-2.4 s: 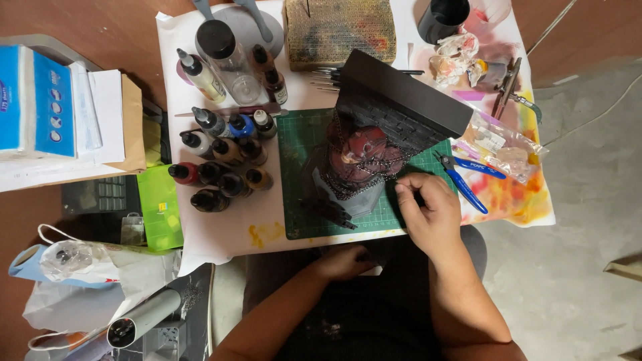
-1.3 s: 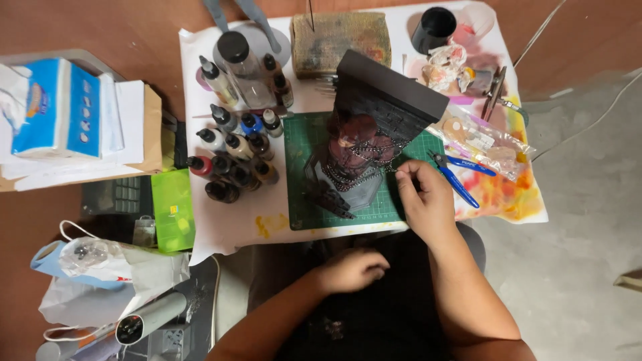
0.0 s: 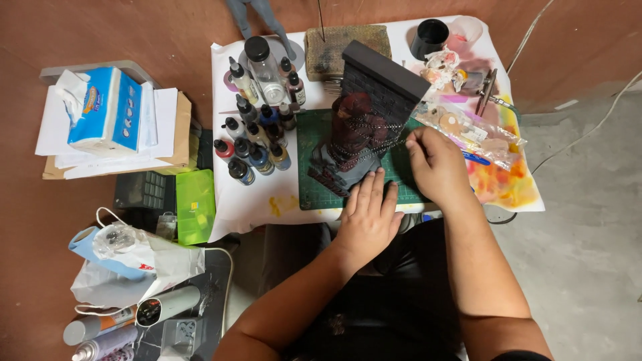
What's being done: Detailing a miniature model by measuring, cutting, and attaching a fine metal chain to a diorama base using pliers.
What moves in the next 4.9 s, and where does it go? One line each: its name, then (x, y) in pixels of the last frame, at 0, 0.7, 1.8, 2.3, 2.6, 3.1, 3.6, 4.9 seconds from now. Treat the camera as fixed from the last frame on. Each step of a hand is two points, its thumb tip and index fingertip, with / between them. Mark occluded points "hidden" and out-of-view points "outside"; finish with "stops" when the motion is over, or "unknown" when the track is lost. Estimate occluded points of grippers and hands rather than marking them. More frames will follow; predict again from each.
fine metal chain: (386, 144) (385, 147) (392, 181) (395, 186) (392, 188) (392, 187) (387, 188) (392, 197)
left hand: (404, 211)/(394, 184) (406, 210)/(389, 181) (405, 213)/(393, 184) (392, 190)/(397, 184) (387, 187)/(396, 186) (387, 184)/(398, 183) (382, 184)/(393, 179) (383, 190)/(391, 189)
right hand: (408, 142)/(408, 140) (403, 151)/(403, 151) (407, 180)/(403, 178) (406, 189)/(402, 185) (405, 194)/(399, 190) (400, 188)/(391, 182) (391, 195)/(386, 194) (405, 197)/(399, 196)

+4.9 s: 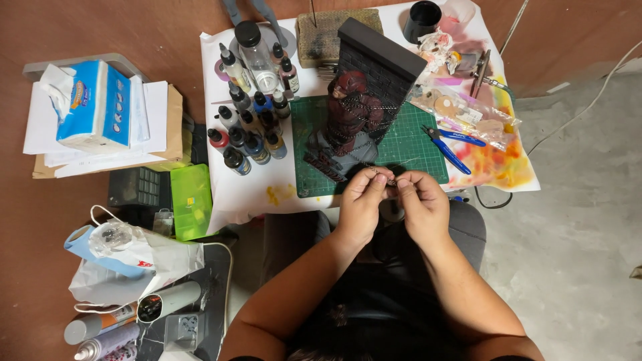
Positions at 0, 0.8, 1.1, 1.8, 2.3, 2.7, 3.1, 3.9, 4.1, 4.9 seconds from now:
dark red bust diorama with black wall: (361, 102) (361, 102) (361, 102) (361, 102) (361, 102) (361, 102) (361, 102) (361, 102) (359, 104) (380, 104)
fine metal chain: (390, 180) (368, 190) (338, 172) (364, 116) (392, 13) (352, 5) (286, 76) (219, 120) (220, 123) (222, 147)
left hand: (381, 174)/(390, 173) (369, 192)/(378, 178) (330, 171)/(342, 150) (288, 65)/(304, 60) (308, 22)/(316, 3) (312, 30)/outside (306, 50)/(284, 14) (220, 70)/(259, 56) (221, 72)/(259, 56) (220, 101)/(259, 77)
right hand: (404, 180)/(397, 179) (378, 193)/(372, 192) (354, 186)/(346, 182) (405, 143)/(405, 143) (456, 41)/(437, 24) (420, 41)/(392, 24) (340, 155)/(312, 133) (394, 148)/(412, 126) (395, 85)/(427, 41) (414, 50)/(414, 21)

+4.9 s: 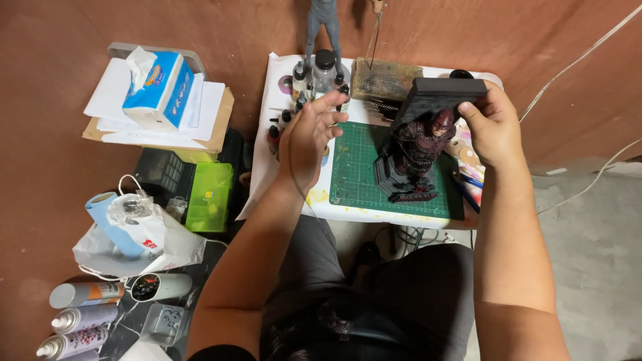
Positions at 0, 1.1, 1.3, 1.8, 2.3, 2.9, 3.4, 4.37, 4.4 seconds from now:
fine metal chain: (292, 140) (335, 77) (340, 67) (337, 89) (293, 113) (270, 152) (372, 169) (371, 138) (371, 138)
left hand: (307, 102)/(337, 93) (363, 12)/(391, 8) (369, 6)/(394, 2) (368, 38)/(391, 29) (307, 79)/(333, 68) (275, 115)/(307, 115) (376, 179)/(375, 166) (357, 161)/(365, 140) (357, 160)/(365, 138)
right hand: (458, 103)/(464, 81) (505, 89)/(459, 75) (504, 86)/(461, 77) (495, 92)/(459, 87) (458, 101)/(456, 86) (462, 100)/(457, 90) stops

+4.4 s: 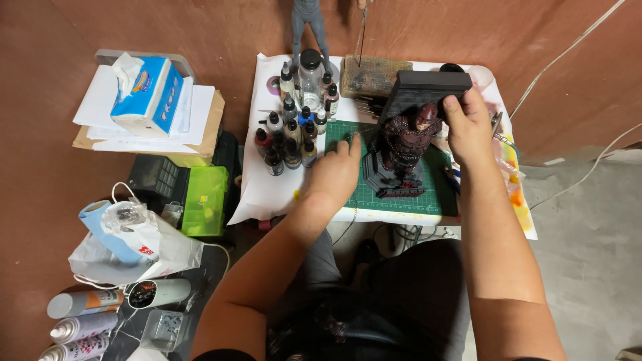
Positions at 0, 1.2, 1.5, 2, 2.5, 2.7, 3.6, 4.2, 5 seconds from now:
dark red bust diorama with black wall: (409, 134) (421, 135) (425, 130) (409, 131) stops
fine metal chain: (361, 135) (369, 124) (370, 130) (357, 129) (356, 128) (355, 127) (357, 130) stops
left hand: (349, 158)/(355, 136) (391, 114)/(372, 84) (395, 123)/(368, 80) (385, 117)/(366, 80) (384, 111)/(365, 75) (385, 112)/(363, 75) (387, 115)/(359, 74) stops
right hand: (450, 92)/(446, 86) (454, 103)/(446, 99) (447, 123)/(442, 115) (417, 148)/(420, 131) (422, 140)/(425, 129) (422, 140)/(422, 130) (420, 141)/(420, 129) (419, 138)/(420, 128) (440, 124)/(450, 103)

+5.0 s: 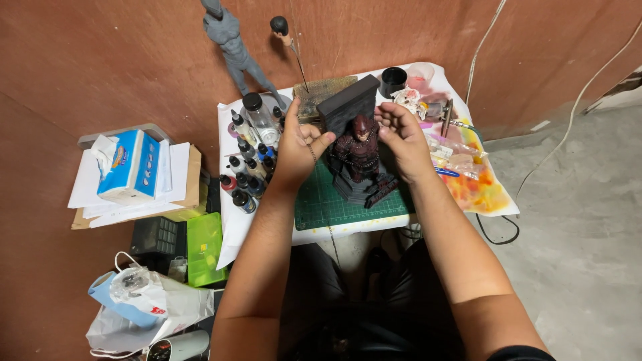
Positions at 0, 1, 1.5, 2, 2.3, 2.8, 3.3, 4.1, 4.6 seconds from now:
dark red bust diorama with black wall: (358, 141) (359, 141) (359, 140) (359, 140) (357, 140) (332, 156) (334, 149) (340, 139) (361, 152)
fine metal chain: (311, 150) (314, 159) (298, 161) (276, 162) (278, 167) (279, 164) (291, 209) (327, 202) (356, 170)
left hand: (332, 134)/(297, 101) (331, 141)/(294, 109) (296, 153)/(296, 139) (272, 170)/(263, 169) (266, 170)/(267, 180) (274, 167)/(269, 176) (293, 203)/(293, 206) (317, 223)/(318, 218) (338, 143)/(353, 115)
right hand: (381, 128)/(385, 107) (352, 153)/(388, 82) (362, 147)/(384, 85) (363, 143)/(378, 85) (364, 144)/(372, 90) (327, 143)/(316, 117) (351, 147)/(336, 127) (339, 188)/(327, 185) (341, 186)/(334, 189)

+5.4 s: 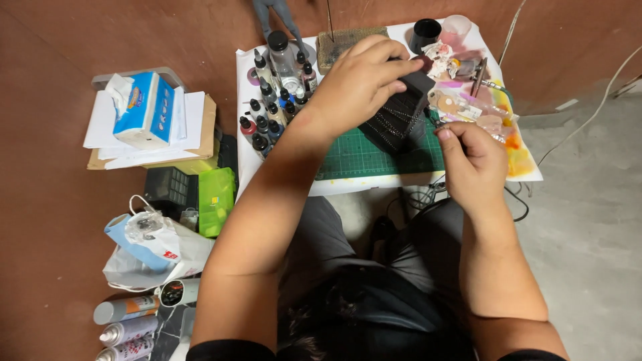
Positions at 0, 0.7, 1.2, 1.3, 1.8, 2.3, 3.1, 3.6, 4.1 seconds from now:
dark red bust diorama with black wall: (401, 110) (407, 111) (413, 103) (413, 99) (409, 98) (399, 101) (394, 97) (390, 97) (391, 92)
fine metal chain: (431, 120) (450, 190) (428, 234) (425, 236) (456, 239) (474, 237) (461, 237) (450, 240) (451, 243)
left hand: (404, 86)/(421, 64) (420, 110)/(419, 63) (428, 111)/(420, 62) (428, 110)/(419, 63) (419, 106)/(415, 59) (398, 105)/(404, 61) (383, 89)/(391, 53) (371, 83)/(381, 54) (349, 97)/(329, 59)
right hand: (444, 132)/(440, 137) (467, 195)/(465, 201) (450, 279)/(444, 274) (446, 283)/(439, 279) (498, 303)/(484, 295) (532, 302)/(516, 292) (515, 306)/(500, 296) (491, 297)/(479, 288) (481, 285)/(469, 278)

